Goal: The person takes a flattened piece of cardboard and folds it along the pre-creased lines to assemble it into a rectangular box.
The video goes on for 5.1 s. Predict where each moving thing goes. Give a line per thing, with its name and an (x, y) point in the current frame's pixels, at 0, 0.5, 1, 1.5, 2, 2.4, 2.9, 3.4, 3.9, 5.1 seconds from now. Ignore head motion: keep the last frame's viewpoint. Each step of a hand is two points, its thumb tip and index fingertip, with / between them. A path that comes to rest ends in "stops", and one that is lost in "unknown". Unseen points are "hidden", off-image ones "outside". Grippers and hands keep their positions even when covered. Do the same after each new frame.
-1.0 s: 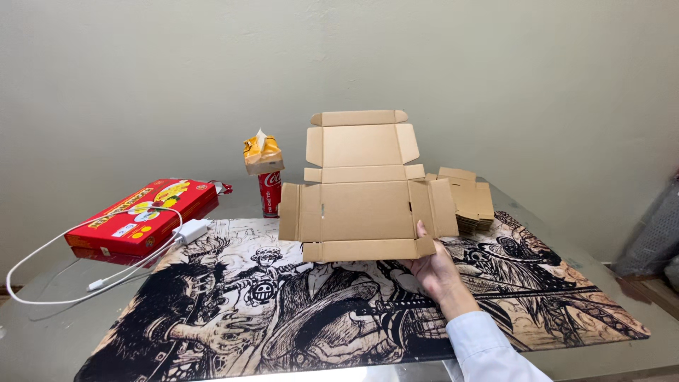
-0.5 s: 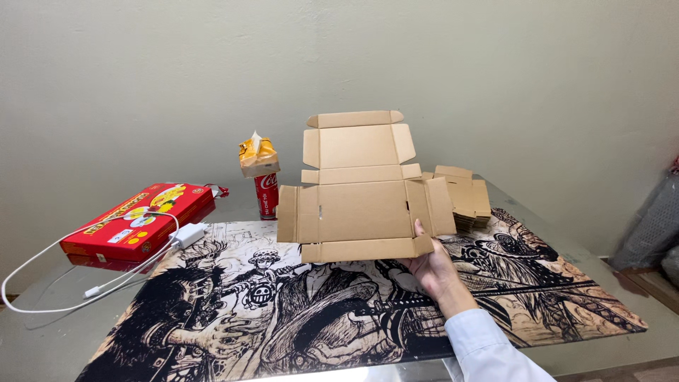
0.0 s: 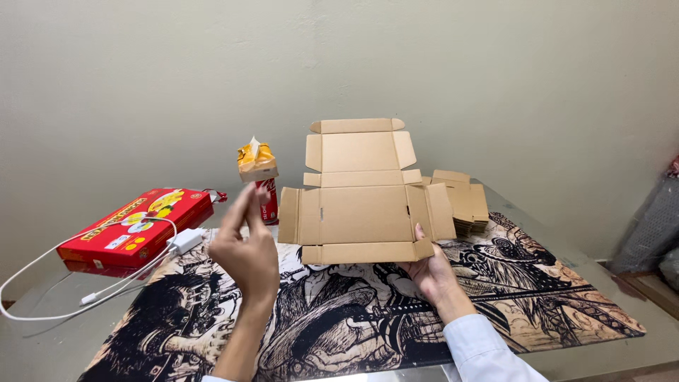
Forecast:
flat brown cardboard box blank: (364, 195) (371, 193) (370, 196) (350, 202) (345, 198) (350, 204) stops
left hand: (258, 205)/(257, 187) (259, 241)/(272, 230) (282, 233)/(296, 237) (314, 249)/(322, 262) (312, 245)/(315, 253) (318, 249)/(322, 255) (310, 248)/(331, 245) (329, 254)/(331, 254) (328, 251)/(331, 251) (320, 249)/(323, 256)
right hand: (421, 226)/(407, 227) (426, 227)/(414, 226) (426, 227)/(413, 227) (416, 234)/(403, 234) (414, 229)/(392, 227) (401, 232)/(398, 243) (409, 230)/(399, 237) (402, 232)/(393, 242) (398, 232)/(389, 240) (396, 240)/(408, 223)

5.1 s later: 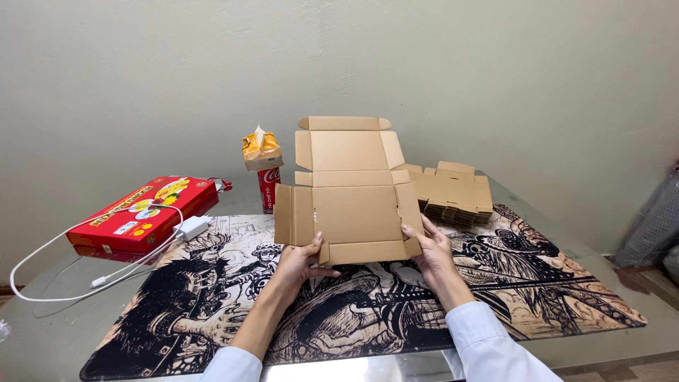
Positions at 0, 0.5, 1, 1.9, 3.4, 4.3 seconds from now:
flat brown cardboard box blank: (353, 193) (352, 197) (353, 194) (351, 197) (355, 207) (352, 205)
left hand: (325, 236)/(328, 243) (329, 240)/(332, 247) (328, 240)/(330, 247) (324, 239)/(324, 242) (304, 224)/(321, 234) (316, 233)/(317, 236)
right hand: (401, 228)/(413, 212) (399, 224)/(400, 217) (401, 222)/(405, 211) (408, 222)/(415, 208) (434, 214)/(422, 223) (428, 212)/(416, 223)

